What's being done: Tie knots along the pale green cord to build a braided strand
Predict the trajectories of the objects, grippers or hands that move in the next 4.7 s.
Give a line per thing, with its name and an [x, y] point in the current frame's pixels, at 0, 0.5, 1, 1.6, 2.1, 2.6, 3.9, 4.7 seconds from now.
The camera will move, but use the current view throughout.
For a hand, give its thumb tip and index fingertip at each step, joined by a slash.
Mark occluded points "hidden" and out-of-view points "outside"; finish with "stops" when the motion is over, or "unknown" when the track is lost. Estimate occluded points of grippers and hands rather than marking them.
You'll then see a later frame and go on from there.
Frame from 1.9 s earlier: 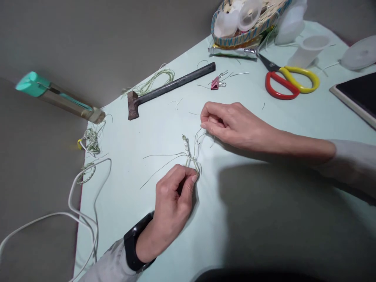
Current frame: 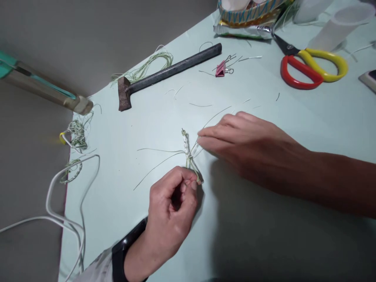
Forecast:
pale green braided cord: [189, 155] [191, 155] [192, 152] [194, 153] [195, 154] [197, 155] stops
left hand: [195, 180]/[200, 192] [192, 190]/[207, 181] [174, 158]/[180, 149] [182, 155]/[188, 155] [195, 178]/[202, 170] [199, 188]/[208, 184] [190, 184]/[197, 188] [196, 186]/[212, 170]
right hand: [227, 143]/[215, 152] [206, 138]/[206, 147] [204, 135]/[205, 146] [204, 134]/[201, 140] [212, 143]/[220, 156] [217, 157]/[214, 164] [242, 176]/[235, 178] unknown

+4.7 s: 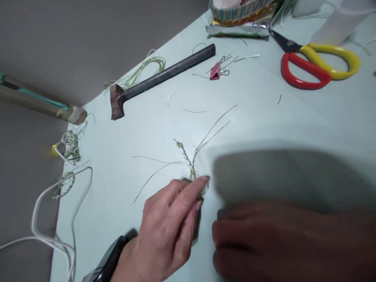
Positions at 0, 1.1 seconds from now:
left hand: [191, 205]/[208, 188] [162, 166]/[168, 167]

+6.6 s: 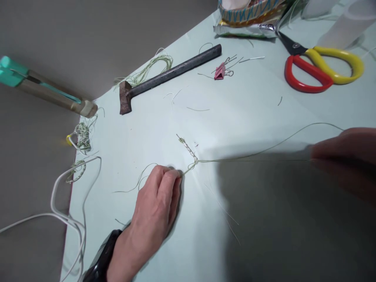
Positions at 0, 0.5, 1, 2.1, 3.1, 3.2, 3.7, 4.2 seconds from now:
pale green braided cord: [196, 161] [195, 160] [193, 162] [187, 156] stops
left hand: [174, 181]/[182, 180] [172, 182]/[179, 183] [182, 176]/[185, 166] [189, 157]/[188, 165] [187, 164]/[187, 161] [187, 164]/[187, 165] [185, 161]/[191, 167] [187, 161]/[196, 168]

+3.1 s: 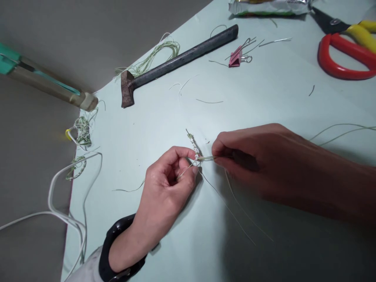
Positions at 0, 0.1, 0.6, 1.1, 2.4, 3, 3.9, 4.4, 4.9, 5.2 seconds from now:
left hand: [198, 163]/[197, 160] [198, 163]/[198, 164] [197, 160]/[203, 166] [199, 160]/[210, 168] [190, 161]/[186, 178] [187, 166]/[183, 186] [182, 168]/[179, 188] [186, 160]/[183, 178] [201, 152]/[208, 165] [199, 158]/[207, 173]
right hand: [228, 158]/[227, 171] [228, 157]/[223, 170] [218, 159]/[217, 162] [222, 152]/[226, 166] [237, 144]/[239, 153] [241, 152]/[250, 160] [256, 162]/[260, 167] [240, 149]/[243, 159] [233, 157]/[232, 168] [238, 157]/[239, 170]

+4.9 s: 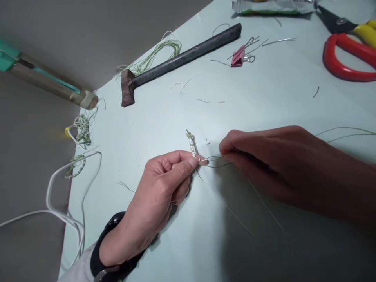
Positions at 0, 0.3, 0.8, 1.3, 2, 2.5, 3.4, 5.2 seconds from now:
pale green braided cord: [197, 158] [198, 160] [198, 162] [199, 160] [198, 160] [198, 161] [202, 161] [208, 145]
left hand: [202, 153]/[208, 167] [200, 159]/[208, 174] [199, 164]/[206, 180] [207, 165]/[202, 176] [192, 169]/[191, 186] [188, 172]/[185, 186] [203, 181]/[193, 188] unknown
right hand: [234, 159]/[233, 170] [239, 159]/[240, 172] [240, 160]/[256, 174] [246, 151]/[246, 167] [242, 154]/[248, 164] [243, 154]/[254, 159] [252, 179]/[248, 183] unknown

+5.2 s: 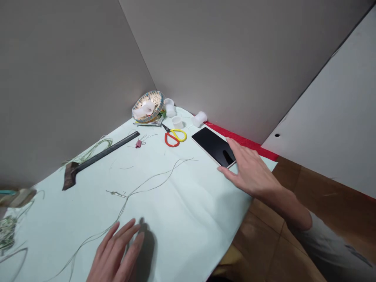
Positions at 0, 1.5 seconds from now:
black smartphone: [215, 146] [210, 175]
right hand: [220, 164]/[227, 139] [232, 180]/[220, 152]

